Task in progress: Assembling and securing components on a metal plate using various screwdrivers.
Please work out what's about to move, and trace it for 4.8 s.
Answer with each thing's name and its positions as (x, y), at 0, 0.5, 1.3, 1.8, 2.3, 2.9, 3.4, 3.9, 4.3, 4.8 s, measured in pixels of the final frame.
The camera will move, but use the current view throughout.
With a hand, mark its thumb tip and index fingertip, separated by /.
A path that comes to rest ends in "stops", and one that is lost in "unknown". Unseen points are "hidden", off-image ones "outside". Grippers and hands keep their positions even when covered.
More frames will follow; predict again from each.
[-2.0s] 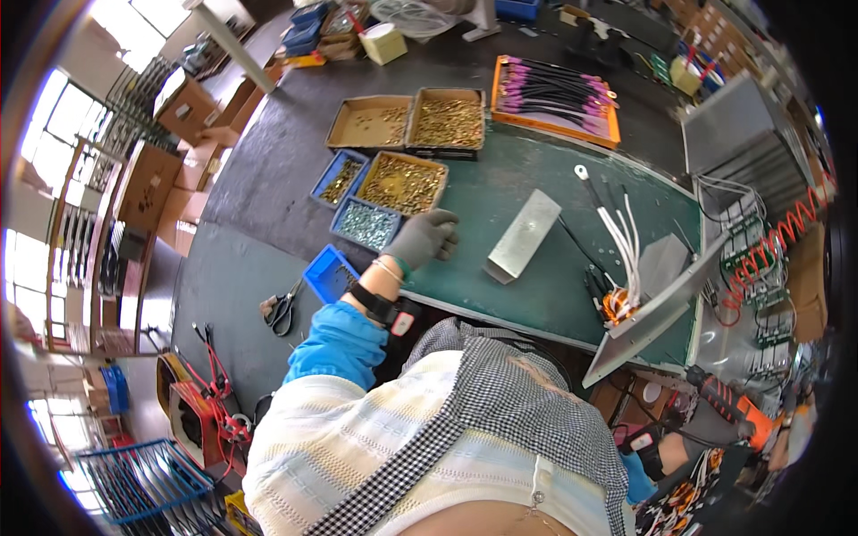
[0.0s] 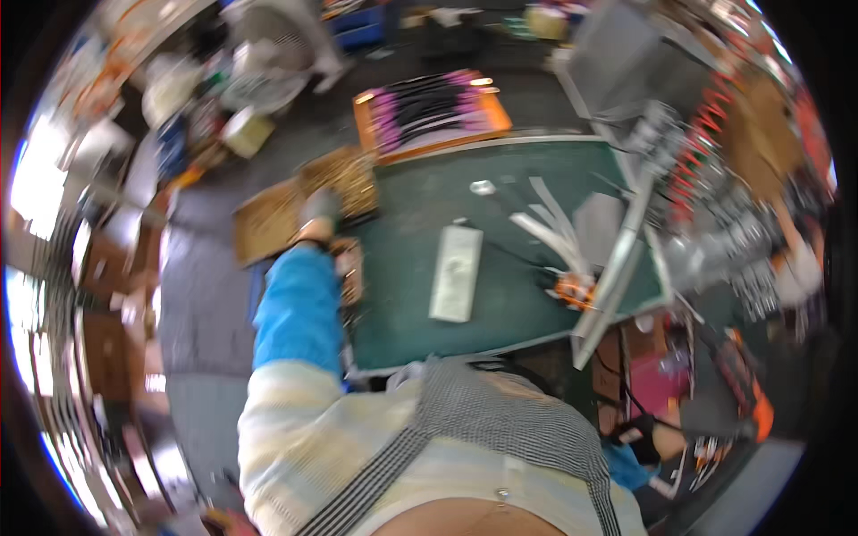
orange electric screwdriver: (741, 382) (729, 380) (724, 398) (700, 361) (671, 347) (682, 341) (679, 336) (682, 341) (681, 338) (669, 339)
small brass screw: hidden hidden (675, 322) (639, 292) (604, 294) (605, 293) (598, 292) stops
left hand: (336, 194)/(333, 197) (370, 157)/(377, 160) (654, 311)/(653, 308) (632, 277)/(638, 254) (562, 265)/(568, 265) (572, 279)/(583, 287) (589, 301)/(594, 292) (586, 296)/(591, 288) (599, 283)/(602, 270) (589, 287)/(595, 276)
right hand: (734, 388)/(712, 379) (744, 428)/(746, 376) (742, 414)/(752, 387) (721, 366)/(719, 355) (688, 342)/(687, 336) (698, 337)/(699, 327) (710, 353)/(693, 329) (720, 369)/(692, 326) (718, 366)/(691, 328) (700, 356)/(682, 329)

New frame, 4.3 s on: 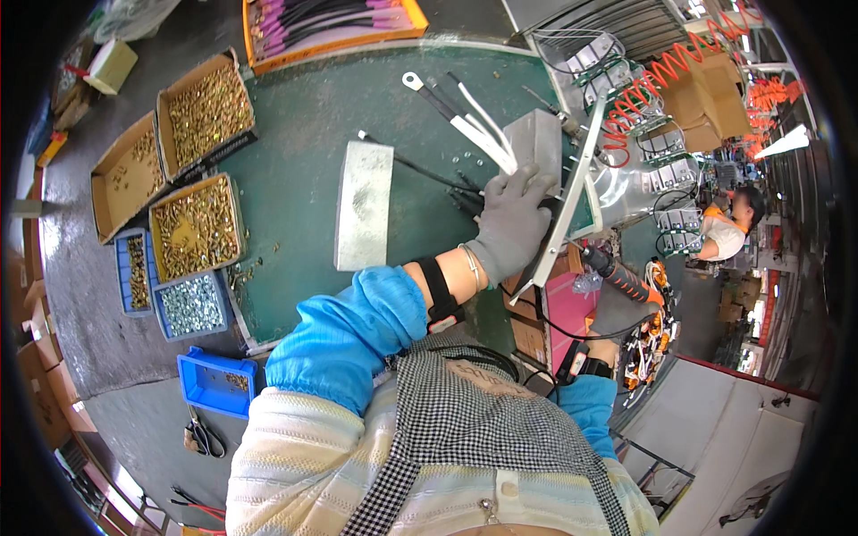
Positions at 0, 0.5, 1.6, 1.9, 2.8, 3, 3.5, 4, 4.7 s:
flanged metal plate: (570, 201) (548, 199) (538, 189) (538, 189) (530, 187) (531, 188) (529, 187) (495, 177) (505, 182)
small brass screw: (528, 222) (527, 223) (529, 223) (540, 227) (564, 233) (549, 229) (554, 230) (545, 228) (562, 232)
left hand: (544, 215)/(546, 200) (525, 217)/(531, 203) (517, 214)/(521, 189) (517, 215)/(523, 190) (511, 211)/(514, 184) (511, 213)/(514, 187) (506, 208)/(510, 185) (456, 192)/(463, 176) (467, 195)/(477, 180)
right hand: (661, 308)/(632, 266) (640, 294)/(621, 265) (637, 301)/(629, 259) (645, 281)/(636, 254) (654, 311)/(643, 268) (633, 273)/(634, 260) (634, 276)/(632, 267) (620, 265)/(607, 271) (628, 271)/(622, 263)

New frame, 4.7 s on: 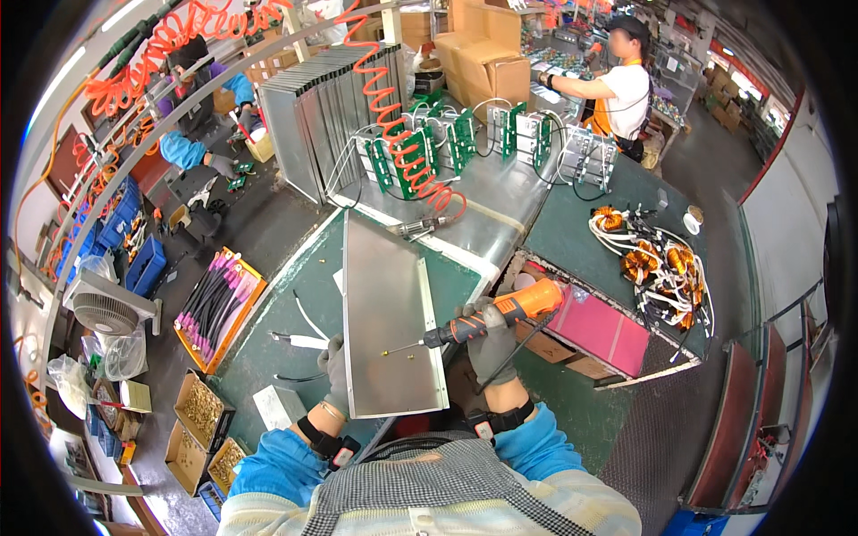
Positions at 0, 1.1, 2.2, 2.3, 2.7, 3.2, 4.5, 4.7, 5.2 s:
orange electric screwdriver: (496, 314) (501, 313) (493, 304) (491, 306) (493, 309) (549, 266) (493, 226) stops
flanged metal plate: (389, 322) (379, 328) (384, 325) (384, 325) (383, 324) (384, 326) (382, 339) (366, 340) (332, 336)
small brass screw: (385, 352) (390, 351) (388, 353) (389, 353) (387, 353) (384, 352) (358, 356) (331, 353) (290, 349)
left hand: (365, 358)/(361, 344) (362, 372)/(359, 353) (343, 348)/(358, 341) (345, 347)/(360, 341) (351, 350)/(356, 342) (353, 387)/(341, 372) (358, 409)/(359, 398) (320, 410)/(326, 383) (248, 453)/(240, 439)
right hand: (488, 309)/(483, 305) (493, 307)/(485, 301) (476, 301)/(486, 275) (470, 306)/(483, 275) (469, 306)/(482, 281) (508, 286)/(513, 251) (447, 299)/(431, 300) (445, 302)/(418, 306) (405, 321)/(385, 315)

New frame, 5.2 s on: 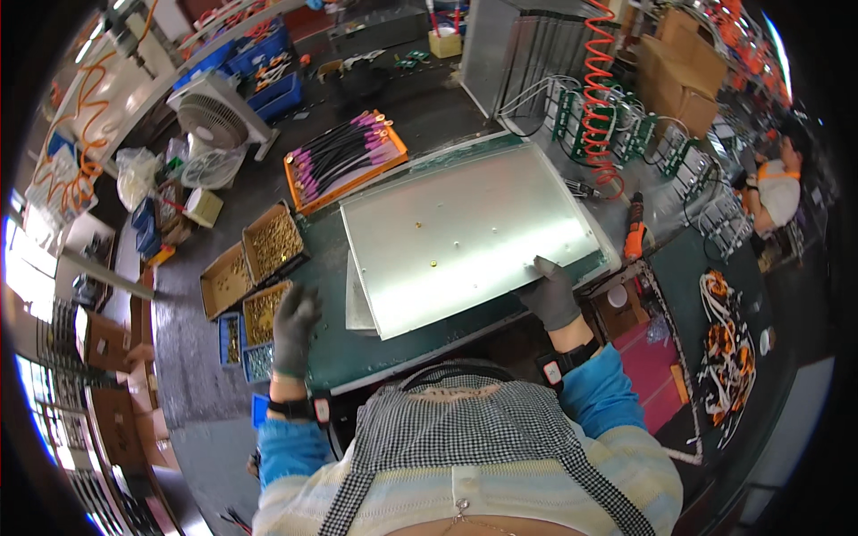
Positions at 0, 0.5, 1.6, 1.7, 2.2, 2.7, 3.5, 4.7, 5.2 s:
flanged metal plate: (466, 234) (455, 231) (467, 232) (467, 234) (475, 234) (512, 106) (468, 240) (447, 241) (447, 240)
copper toroidal coil with leads: hidden hidden hidden hidden hidden hidden (515, 197) (484, 198) (489, 201)
rectangular aluminium block: (358, 297) (363, 292) (398, 285) (398, 285) (398, 285) (398, 285) hidden hidden hidden
small brass screw: (418, 225) (423, 216) (420, 218) (421, 218) (423, 210) (560, 70) hidden hidden hidden
left hand: (310, 303)/(305, 285) (392, 333)/(367, 297) (458, 275)/(467, 270) (460, 262)/(464, 253) (473, 284)/(465, 259) (517, 240)/(520, 216) (495, 293)/(511, 251) (466, 278)/(474, 241) (481, 285)/(468, 258)
right hand: (544, 256)/(524, 242) (512, 260)/(500, 253) (603, 262)/(594, 257) (600, 253)/(591, 246) (582, 216)/(569, 203) (580, 134)/(603, 72) (502, 221)/(468, 217) (500, 260)/(497, 240) (595, 295)/(593, 275)

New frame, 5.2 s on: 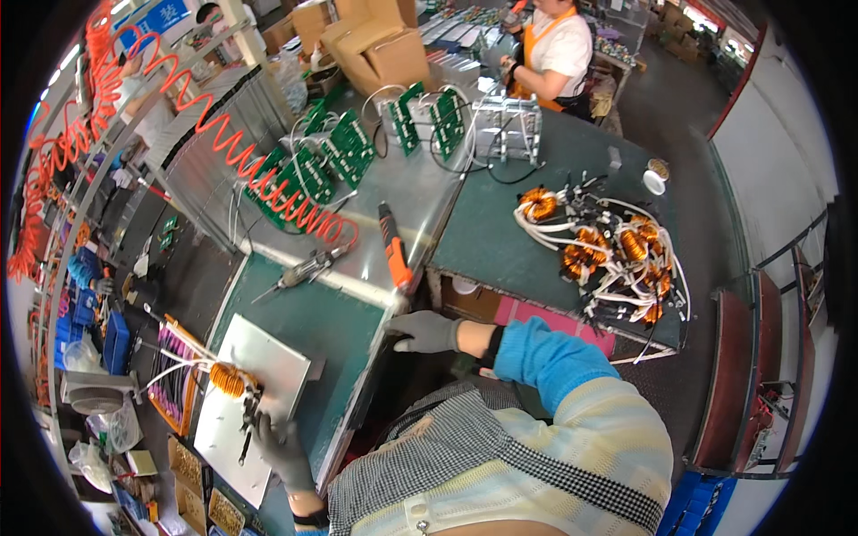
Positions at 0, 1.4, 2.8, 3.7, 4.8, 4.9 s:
green circuit board with heat sinks: (508, 130) (506, 129) (351, 269) (237, 428) (254, 431) (253, 432)
left hand: (292, 426)/(268, 416) (343, 413)/(339, 401) (345, 389)/(274, 344) (241, 471)/(216, 462) (249, 468)/(228, 458) (247, 468)/(223, 458)
right hand: (399, 349)/(387, 328) (537, 110)/(530, 99) (406, 319)/(389, 295) (194, 419)/(210, 416) (243, 363)/(229, 349) (258, 355)/(237, 344)

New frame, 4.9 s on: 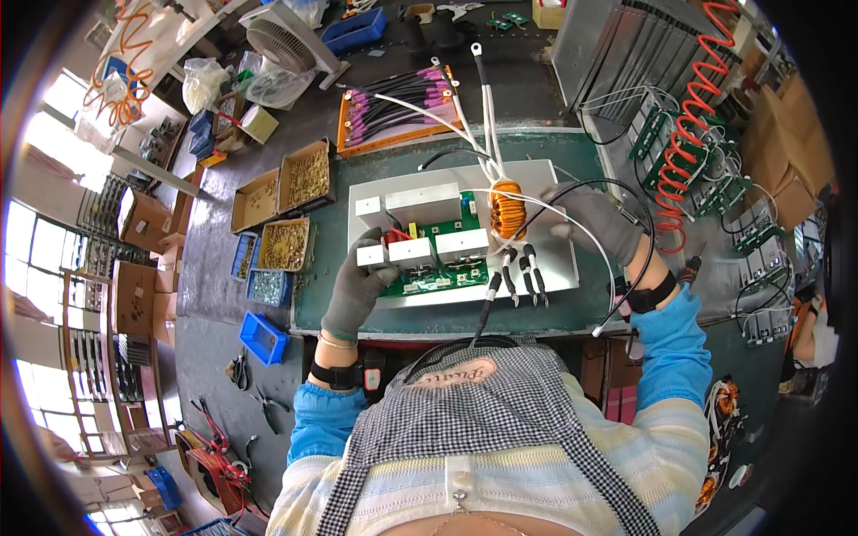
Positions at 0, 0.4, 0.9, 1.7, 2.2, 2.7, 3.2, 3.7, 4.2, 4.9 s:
left hand: (395, 270)/(380, 233) (395, 276)/(384, 249) (396, 276)/(384, 247) (399, 277)/(388, 250) (395, 274)/(386, 247) (396, 288)/(364, 238) (391, 300)/(382, 291) (386, 296)/(382, 288) (365, 287)/(365, 285) (372, 296)/(371, 301)
right hand: (555, 231)/(547, 196) (643, 189)/(641, 169) (496, 260)/(494, 233) (494, 259)/(489, 236) (497, 225)/(497, 211) (496, 260)/(496, 236) (496, 257)/(493, 224) (500, 251)/(490, 225) (479, 252)/(479, 225) (674, 302)/(679, 290)

